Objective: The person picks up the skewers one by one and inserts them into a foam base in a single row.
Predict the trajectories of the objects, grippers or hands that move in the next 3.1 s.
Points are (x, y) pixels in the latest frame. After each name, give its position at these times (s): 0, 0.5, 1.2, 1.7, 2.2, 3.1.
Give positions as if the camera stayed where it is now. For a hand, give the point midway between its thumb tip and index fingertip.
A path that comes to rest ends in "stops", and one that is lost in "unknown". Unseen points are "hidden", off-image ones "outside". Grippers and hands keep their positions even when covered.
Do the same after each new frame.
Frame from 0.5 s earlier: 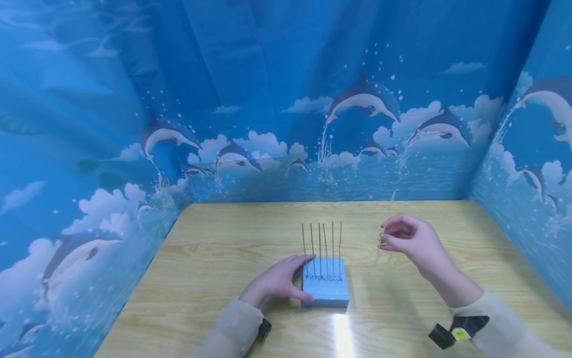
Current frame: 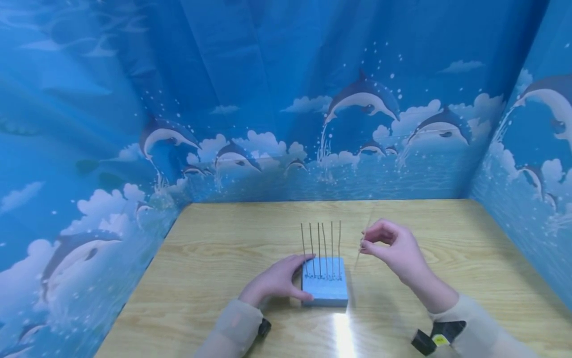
thin wooden skewer: (364, 237) (351, 246) (346, 249) stops
right hand: (362, 241) (350, 249) (346, 252) stops

